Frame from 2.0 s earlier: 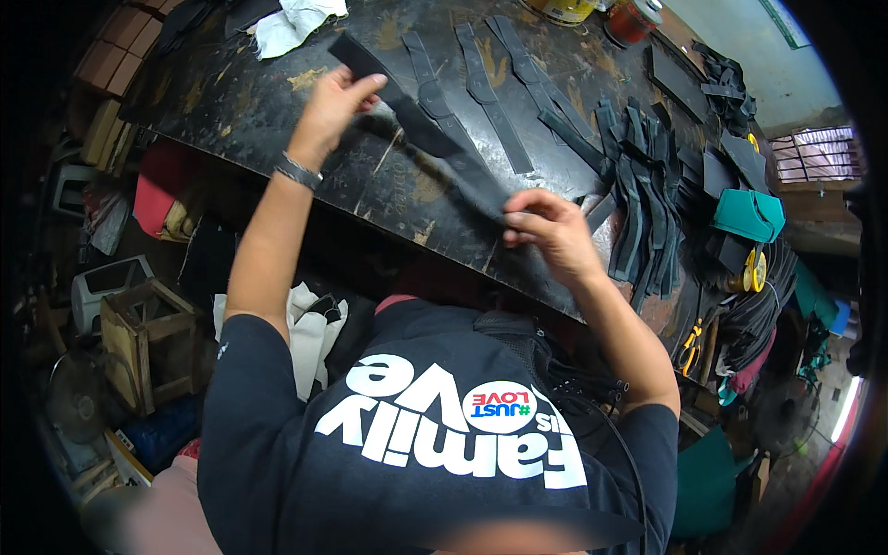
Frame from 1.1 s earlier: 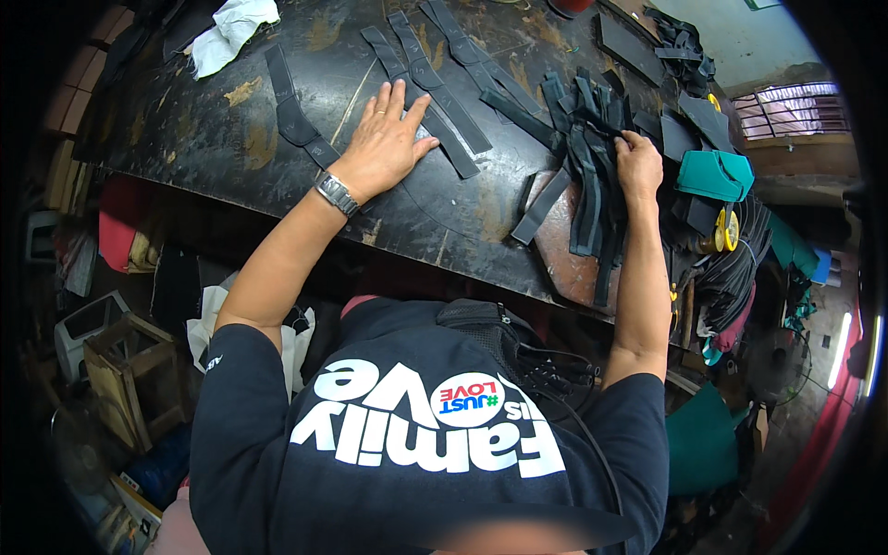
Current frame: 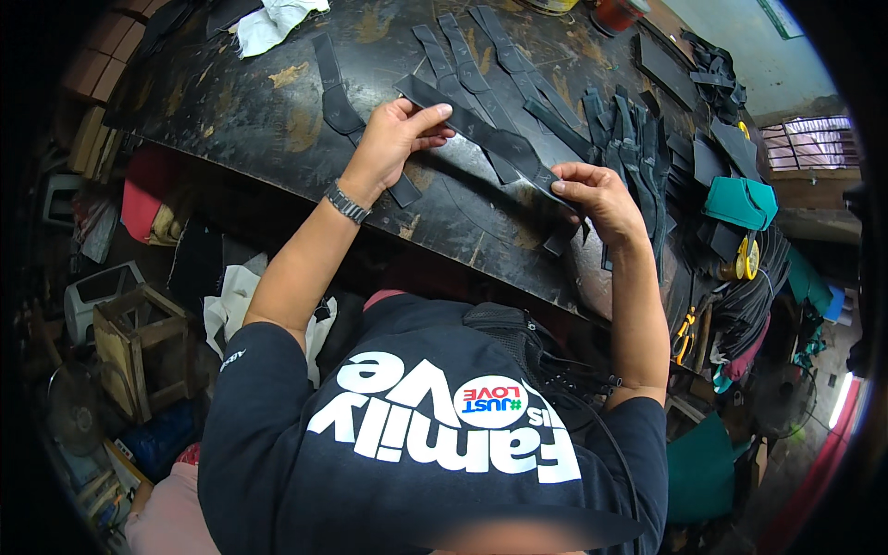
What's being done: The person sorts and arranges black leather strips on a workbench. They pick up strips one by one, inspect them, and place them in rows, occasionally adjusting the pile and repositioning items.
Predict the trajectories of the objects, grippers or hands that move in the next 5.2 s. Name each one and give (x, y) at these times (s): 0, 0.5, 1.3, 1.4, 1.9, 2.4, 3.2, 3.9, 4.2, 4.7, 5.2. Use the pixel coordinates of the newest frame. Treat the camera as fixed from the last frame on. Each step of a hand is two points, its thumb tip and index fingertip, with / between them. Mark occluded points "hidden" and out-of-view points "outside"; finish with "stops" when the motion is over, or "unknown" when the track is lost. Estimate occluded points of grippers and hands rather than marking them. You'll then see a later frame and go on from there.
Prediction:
black leather strip: (505, 146) (514, 151) (416, 95) (415, 93) (425, 100) stops
black leather strip: hidden hidden hidden hidden hidden hidden (624, 201) (588, 160) (569, 151) (417, 102) (334, 113)
left hand: (446, 110)/(445, 116) (516, 170)/(522, 154) (423, 42)/(426, 43) (420, 43)/(417, 44) (417, 51)/(408, 12) (571, 191)/(580, 173) (602, 206)/(617, 182) (581, 105)/(587, 97) (549, 118)/(558, 88) (394, 44)/(395, 42) (322, 61)/(313, 53)
right hand: (556, 186)/(550, 179) (528, 153)/(524, 123) (431, 147)/(435, 139) (435, 150)/(438, 145) (573, 153)/(586, 146) (622, 194)/(619, 175) (637, 187)/(642, 175) (603, 187)/(593, 176) (591, 184)/(597, 154) (492, 167)/(489, 131) (390, 180)/(379, 174)

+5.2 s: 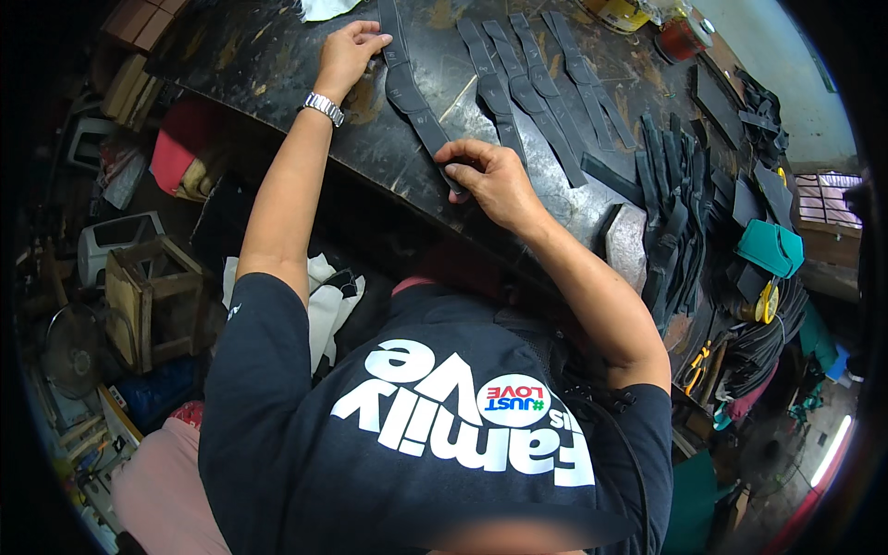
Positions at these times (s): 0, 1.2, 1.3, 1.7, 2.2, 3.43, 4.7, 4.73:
black leather strip: (404, 92) (421, 101) stops
black leather strip: hidden (655, 236) (654, 243) (660, 231) (587, 209) (522, 91) stops
left hand: (387, 39)/(377, 29) (576, 227)/(584, 212) (614, 254)/(623, 233) (653, 244)/(653, 249) (532, 183)/(519, 182) (494, 30)/(488, 5) (540, 118)/(546, 94) (540, 123)/(547, 99)
right hand: (446, 168)/(436, 160) (664, 202)/(658, 195) (674, 203)/(671, 193) (685, 214)/(689, 188) (656, 229)/(669, 204) (566, 159)/(562, 145) (666, 183)/(666, 177) (673, 196)/(672, 195)

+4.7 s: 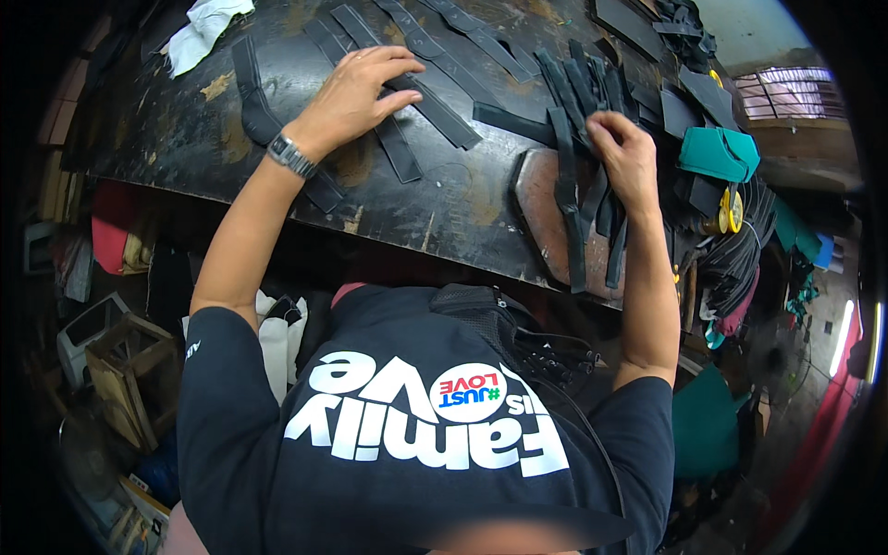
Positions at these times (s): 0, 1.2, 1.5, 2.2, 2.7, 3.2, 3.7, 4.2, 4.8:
black leather strip: (566, 190) (521, 158) (474, 106) (440, 102) (464, 26) stops
black leather strip: (534, 130) (534, 130) (534, 130) (534, 130) (534, 130) (549, 134) (584, 151) (568, 184) (514, 151)
left hand: (414, 95)/(417, 67) (503, 110)/(522, 109) (462, 69)/(476, 59) (383, 45)/(382, 57) outside (501, 118)/(507, 99) (562, 163)/(571, 169) (548, 134)/(563, 130) (468, 86)/(474, 89)
right hand: (589, 125)/(589, 125) (539, 151)/(532, 146) (529, 147)/(523, 119) (504, 146)/(499, 135) (515, 66)/(508, 53) (561, 143)/(559, 126) (594, 153)/(599, 139) (601, 199)/(574, 187) (559, 203)/(558, 182)

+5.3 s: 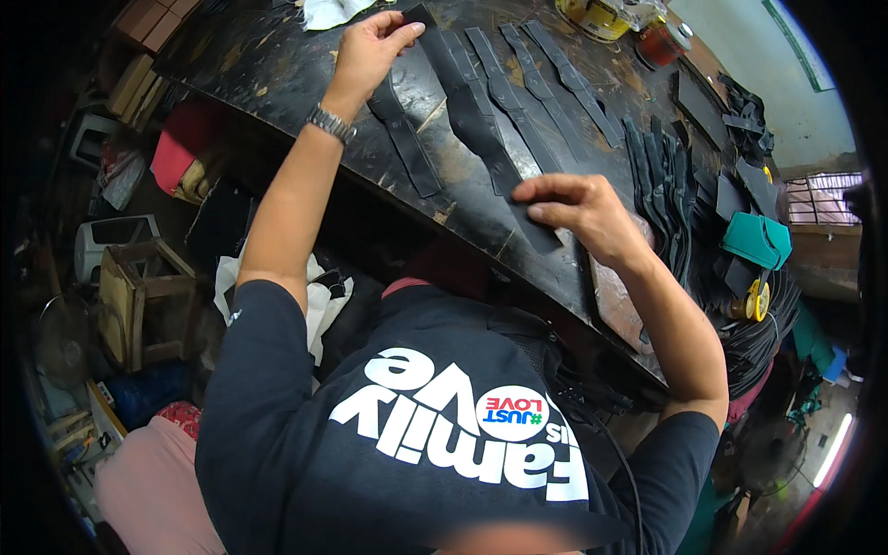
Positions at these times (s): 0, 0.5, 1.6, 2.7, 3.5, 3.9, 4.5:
black leather strip: (473, 122) (442, 117) stops
black leather strip: hidden hidden (665, 219) (649, 194) (556, 158) (502, 145) (488, 105)
left hand: (419, 27)/(417, 25) (421, 36)/(416, 14) (653, 221)/(660, 208) (637, 153)/(633, 146) (537, 115)/(544, 122) (471, 78)/(466, 75) (467, 46)/(455, 43)
right hand: (535, 215)/(521, 201) (538, 191)/(532, 171) (667, 228)/(664, 221) (661, 229)/(682, 202) (573, 201)/(566, 196) (543, 210)/(545, 180) (515, 166)/(508, 149)

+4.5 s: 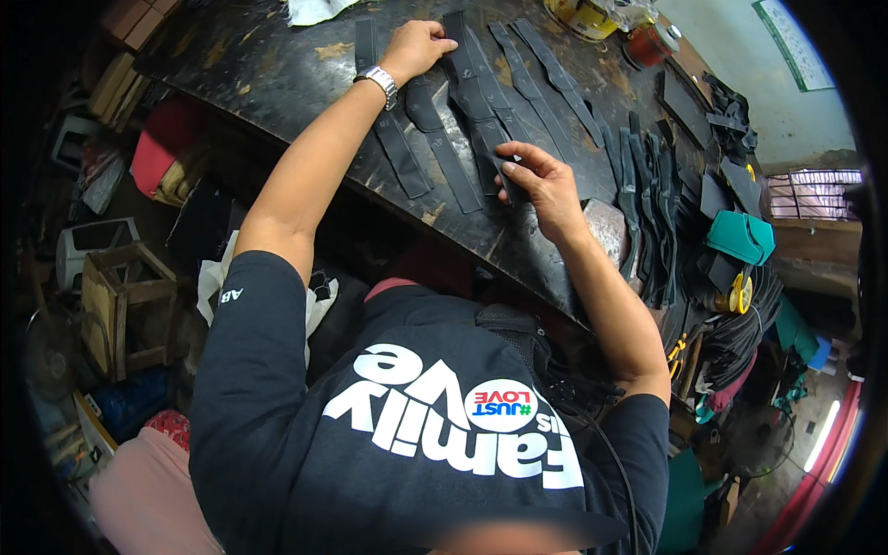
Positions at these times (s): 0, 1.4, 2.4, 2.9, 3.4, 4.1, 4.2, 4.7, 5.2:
black leather strip: hidden (585, 204) (440, 105) (408, 97) stops
black leather strip: hidden hidden hidden hidden hidden (636, 239) (600, 216) (500, 169) (453, 163)
left hand: (454, 43)/(442, 41) (598, 174)/(607, 185) (427, 42)/(423, 46) (408, 40)/(390, 2) (579, 245)/(593, 224) (576, 187)/(577, 192) (554, 165)/(552, 173) (460, 123)/(474, 123) (421, 118)/(416, 125)
right hand: (503, 166)/(496, 149) (640, 205)/(635, 159) (491, 186)/(482, 171) (542, 202)/(541, 182) (619, 191)/(630, 197) (609, 227)/(622, 209) (604, 221)/(612, 201) (566, 211)/(568, 202) (521, 230)/(519, 215)

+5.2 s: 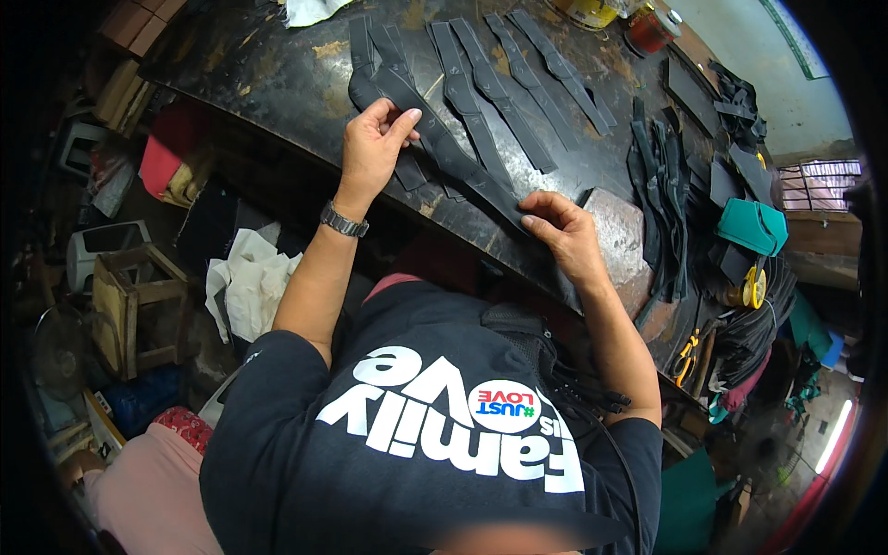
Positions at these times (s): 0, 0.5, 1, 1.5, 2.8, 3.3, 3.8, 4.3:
black leather strip: (447, 153) (482, 109) (525, 72) (528, 73) (528, 73) (528, 73) hidden hidden
black leather strip: hidden hidden hidden hidden (687, 224) (628, 190) (531, 87) (526, 78)
left hand: (417, 110)/(413, 117) (446, 55)/(435, 61) (501, 21)/(485, 2) (587, 143)/(593, 134) (654, 221)/(656, 232) (624, 194)/(622, 193) (502, 40)/(487, 34) (506, 37)/outside
right hand: (524, 221)/(521, 206) (551, 189)/(547, 177) (560, 129)/(561, 121) (646, 194)/(655, 187) (683, 243)/(676, 207) (669, 213)/(659, 202) (575, 135)/(577, 130) (629, 159)/(640, 152)

